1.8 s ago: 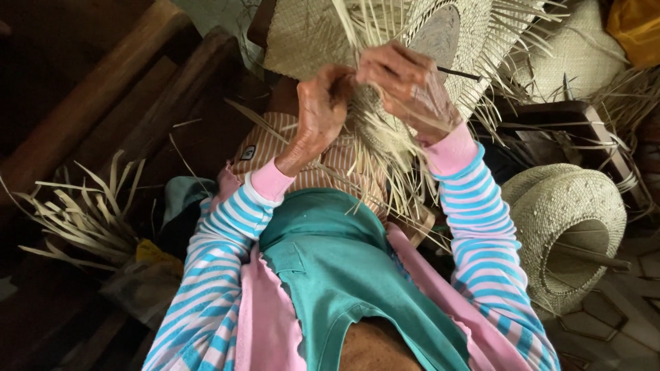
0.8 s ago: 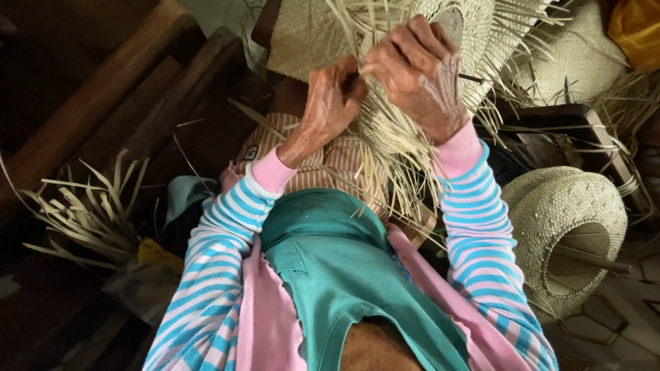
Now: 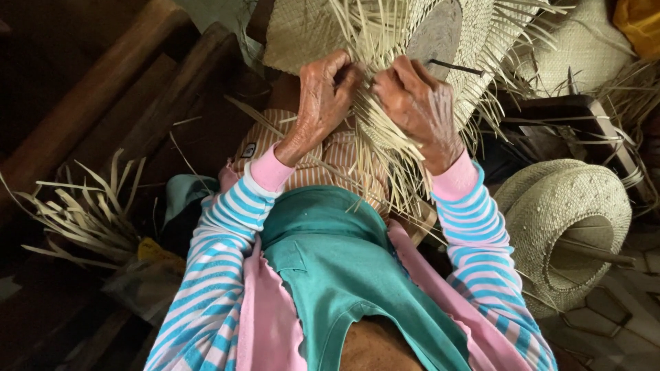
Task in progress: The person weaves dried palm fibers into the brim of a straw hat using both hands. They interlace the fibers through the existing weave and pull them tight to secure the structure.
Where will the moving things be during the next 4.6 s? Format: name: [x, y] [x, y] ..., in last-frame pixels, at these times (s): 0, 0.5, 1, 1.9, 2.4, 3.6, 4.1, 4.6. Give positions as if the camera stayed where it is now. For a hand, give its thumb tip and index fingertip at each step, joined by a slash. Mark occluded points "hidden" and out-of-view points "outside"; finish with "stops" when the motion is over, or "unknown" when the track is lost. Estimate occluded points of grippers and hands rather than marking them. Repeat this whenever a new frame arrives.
partly woven straw hat with loose fibers: [425, 54] [424, 58] [430, 62] [443, 63] [448, 57] [443, 55] [440, 53] [447, 59]
left hand: [355, 64]/[340, 85] [363, 59]/[338, 82] [367, 58]/[344, 80] [395, 56]/[369, 69] [409, 61]/[394, 58] [400, 75]/[381, 77] [398, 62]/[359, 75] [389, 44]/[376, 64]
right hand: [382, 73]/[388, 82] [396, 113]/[405, 107] [461, 142]/[455, 146] [593, 188]/[600, 181] [446, 119]/[452, 75] [406, 45]/[403, 49] [421, 54]/[421, 58] [372, 118]/[366, 131]

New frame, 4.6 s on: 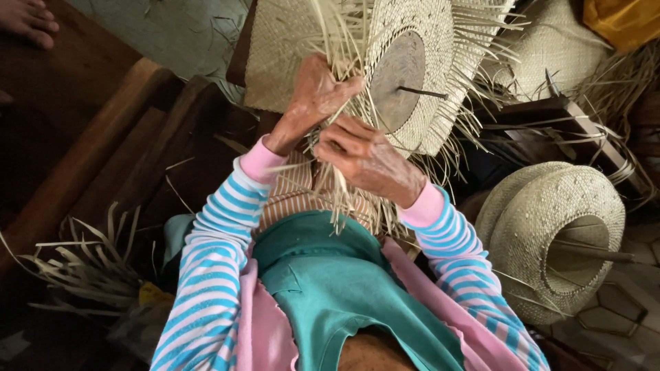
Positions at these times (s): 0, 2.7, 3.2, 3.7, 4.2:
partly woven straw hat with loose fibers: [397, 80] [390, 71] stops
left hand: [348, 70]/[339, 89] [313, 105]/[323, 103] [316, 95]/[313, 116] [323, 101]/[324, 104] [322, 92]/[320, 111]
right hand: [332, 141]/[327, 153] [346, 103]/[354, 74] [356, 67]/[374, 86] [350, 61]/[329, 71] [334, 106]/[333, 96]

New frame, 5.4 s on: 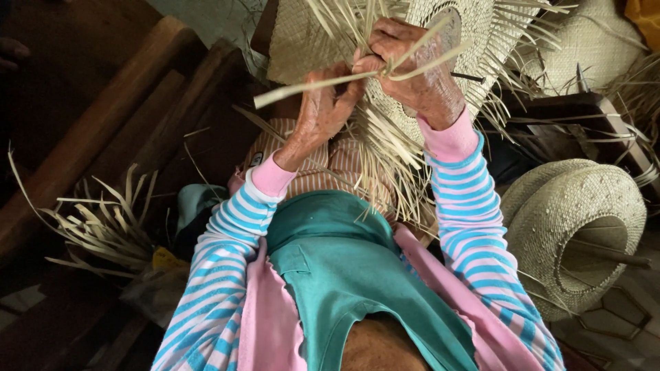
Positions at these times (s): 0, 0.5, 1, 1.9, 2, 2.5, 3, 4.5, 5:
left hand: [356, 80]/[354, 90] [354, 77]/[364, 71] [359, 76]/[363, 90] [363, 78]/[368, 88] [363, 78]/[363, 89] [375, 67]/[379, 78] [367, 67]/[361, 75] [364, 64]/[369, 69] [376, 72]/[353, 83]
right hand: [348, 53]/[378, 65] [358, 71]/[359, 59] [368, 73]/[369, 76] [388, 75]/[380, 61] [378, 50]/[381, 60] [393, 86]/[386, 62] [377, 66]/[387, 74] [375, 69]/[382, 52] [388, 91]/[386, 82]

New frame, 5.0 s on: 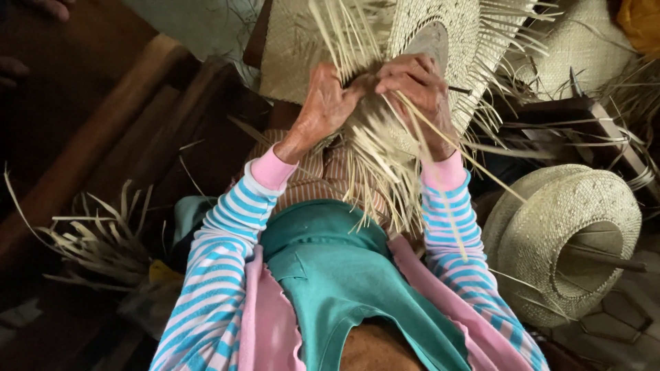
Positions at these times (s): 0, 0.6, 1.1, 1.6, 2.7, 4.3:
left hand: [369, 76]/[347, 87] [355, 89]/[350, 104] [366, 95]/[373, 98] [364, 86]/[366, 90] [378, 82]/[348, 97] [375, 94]/[347, 77]
right hand: [382, 94]/[379, 85] [379, 88]/[374, 90] [377, 63]/[381, 64] [392, 49]/[392, 65] [419, 93]/[403, 76] [395, 108]/[389, 106]

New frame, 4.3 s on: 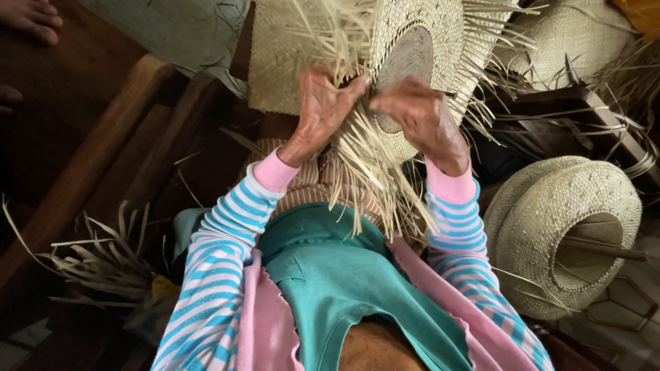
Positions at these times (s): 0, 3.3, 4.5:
partly woven straw hat with loose fibers: [404, 76] [391, 63] [392, 62]
left hand: [362, 91]/[332, 75] [327, 88]/[305, 95] [324, 80]/[325, 99]
right hand: [381, 105]/[375, 103] [317, 88]/[319, 73] [328, 93]/[334, 86]

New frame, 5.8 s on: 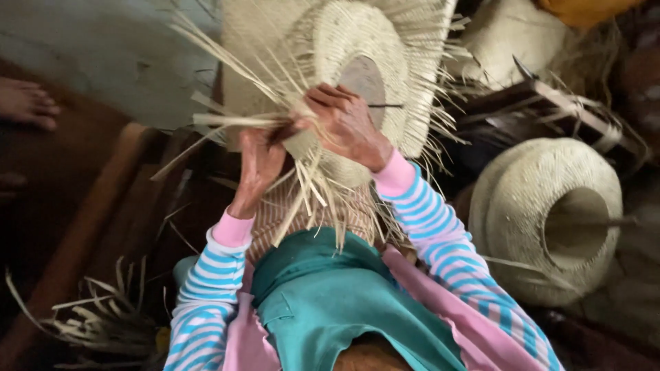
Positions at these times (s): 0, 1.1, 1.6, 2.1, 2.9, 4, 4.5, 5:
partly woven straw hat with loose fibers: [359, 95] [357, 109] [352, 112] [350, 111] [352, 113] [352, 111] [352, 110] [366, 106]
left hand: [300, 127]/[304, 125] [302, 121]/[307, 127] [297, 130]/[295, 137] [305, 126]/[307, 130] [300, 128]/[308, 133] [308, 119]/[316, 116] [310, 116]/[307, 128] [328, 107]/[333, 107]
right hand: [299, 121]/[306, 128] [312, 124]/[313, 130] [298, 123]/[305, 110] [312, 102]/[310, 115] [299, 90]/[308, 92] [317, 112]/[313, 113] [315, 87]/[317, 88] [326, 111]/[329, 108]

